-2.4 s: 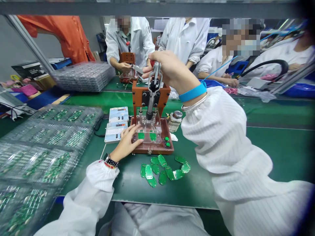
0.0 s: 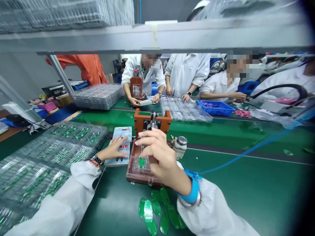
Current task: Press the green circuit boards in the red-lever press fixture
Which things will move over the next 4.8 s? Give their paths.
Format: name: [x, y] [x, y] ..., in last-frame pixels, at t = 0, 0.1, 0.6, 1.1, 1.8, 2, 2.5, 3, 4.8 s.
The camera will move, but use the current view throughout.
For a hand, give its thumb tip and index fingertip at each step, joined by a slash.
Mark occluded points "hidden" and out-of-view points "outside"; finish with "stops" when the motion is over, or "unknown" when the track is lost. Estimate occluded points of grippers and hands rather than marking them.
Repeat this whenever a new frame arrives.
right hand: [151, 151]/[142, 161] [150, 152]/[142, 162] [148, 151]/[144, 166] [147, 151]/[148, 167] [147, 153]/[148, 167] stops

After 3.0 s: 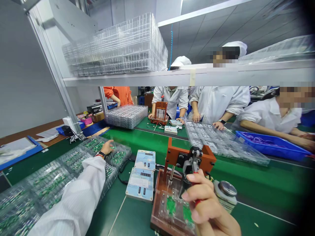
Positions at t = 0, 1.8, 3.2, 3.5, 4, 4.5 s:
red-handled press lever: [198, 198] [198, 200] [225, 198] [195, 127] stops
left hand: [115, 145]/[114, 142] [113, 139]/[113, 138] outside outside outside outside
right hand: [192, 201]/[195, 224] [192, 202]/[195, 224] [214, 194]/[199, 170] [193, 111]/[191, 116] [185, 224]/[182, 216] [169, 212]/[163, 200]

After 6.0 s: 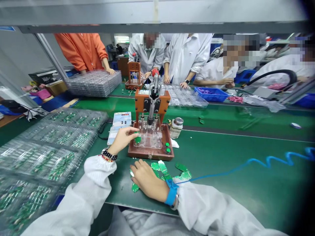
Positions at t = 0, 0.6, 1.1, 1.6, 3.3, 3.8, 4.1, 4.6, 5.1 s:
red-handled press lever: [155, 72] [155, 72] [155, 72] [155, 72] [155, 64] [151, 122] [151, 124] [153, 119] [154, 120]
green circuit board: [133, 174] [132, 170] [156, 146] [154, 141] stops
left hand: [139, 134]/[139, 131] [142, 142]/[145, 136] [142, 143]/[147, 137] [142, 144]/[146, 139] [121, 135]/[122, 127] [127, 143]/[130, 124] [127, 143]/[131, 124] [123, 142]/[125, 122] [123, 143]/[125, 124]
right hand: [133, 177]/[132, 172] [133, 175]/[129, 169] [157, 146]/[154, 143] [151, 138]/[149, 134] [151, 62]/[146, 60] [152, 125]/[140, 128] [152, 128]/[141, 129] [149, 121]/[149, 128] [150, 121]/[150, 130]

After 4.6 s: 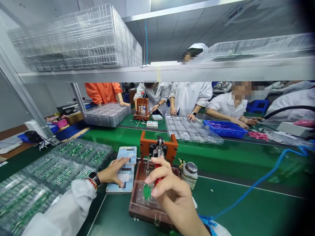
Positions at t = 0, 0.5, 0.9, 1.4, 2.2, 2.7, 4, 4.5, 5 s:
red-handled press lever: [158, 176] [160, 178] [161, 177] [158, 174] [157, 176] [158, 176] [159, 179] [158, 176] [163, 126]
left hand: [124, 188]/[129, 159] [124, 189]/[129, 161] [124, 183]/[126, 160] [113, 178]/[114, 168] outside outside outside unknown
right hand: [153, 185]/[153, 200] [154, 185]/[154, 200] [154, 185]/[153, 199] [154, 185]/[151, 199] [154, 185]/[150, 200] [154, 185]/[150, 200] [154, 186]/[150, 198] [151, 184]/[145, 186] [156, 116]/[151, 115]

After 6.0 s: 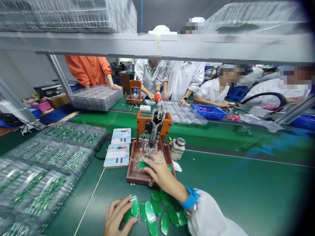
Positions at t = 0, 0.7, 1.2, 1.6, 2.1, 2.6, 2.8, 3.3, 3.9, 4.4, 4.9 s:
red-handled press lever: [158, 98] [158, 98] [158, 98] [158, 98] [158, 98] [158, 98] [158, 98] [159, 91] [156, 149] [157, 147] [157, 145]
green circuit board: [134, 207] [138, 183] [139, 172] [153, 166] stops
green circuit board: [127, 214] [133, 188] [135, 177] [139, 171] [144, 164] stops
left hand: [135, 218]/[133, 205] [137, 192]/[135, 183] [138, 180]/[139, 173] [151, 168]/[154, 160] [146, 168]/[148, 157] [142, 165]/[146, 162] [142, 167]/[146, 162] [141, 168]/[141, 149] [125, 164]/[128, 141] [121, 162]/[124, 140] [118, 165]/[123, 143]
right hand: [146, 168]/[142, 160] [146, 176]/[138, 167] [212, 134]/[214, 131] [187, 150]/[181, 149] [151, 169]/[150, 164] [163, 158]/[157, 157] [178, 135]/[172, 132] [157, 87]/[155, 87] [157, 153]/[144, 154] [155, 155]/[150, 155] [156, 155]/[151, 156]

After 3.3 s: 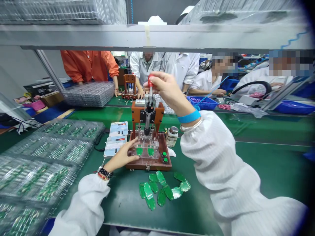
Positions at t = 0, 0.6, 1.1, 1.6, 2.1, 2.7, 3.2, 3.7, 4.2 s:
red-handled press lever: [151, 81] [150, 132] [150, 130] [151, 130] [151, 129] [151, 131] [151, 127] stops
green circuit board: [142, 191] [142, 191] hidden hidden hidden [143, 192] [136, 195] [133, 197] [131, 198]
green circuit board: [148, 190] [148, 190] [148, 190] [148, 190] [148, 190] [148, 190] [148, 190] [143, 193] [138, 196]
left hand: [138, 155]/[138, 138] [124, 153]/[126, 133] [120, 152]/[121, 132] [118, 154]/[121, 135] [119, 154]/[122, 134] [137, 187]/[144, 181] [139, 198]/[141, 184] [134, 198]/[136, 186] [133, 201]/[135, 185]
right hand: [148, 77]/[146, 77] [150, 136]/[139, 136] [148, 137]/[144, 136] [150, 138]/[144, 137] [150, 137]/[144, 136] [148, 138]/[144, 137] [153, 169]/[148, 174] [148, 188]/[141, 187] [143, 190]/[133, 199]

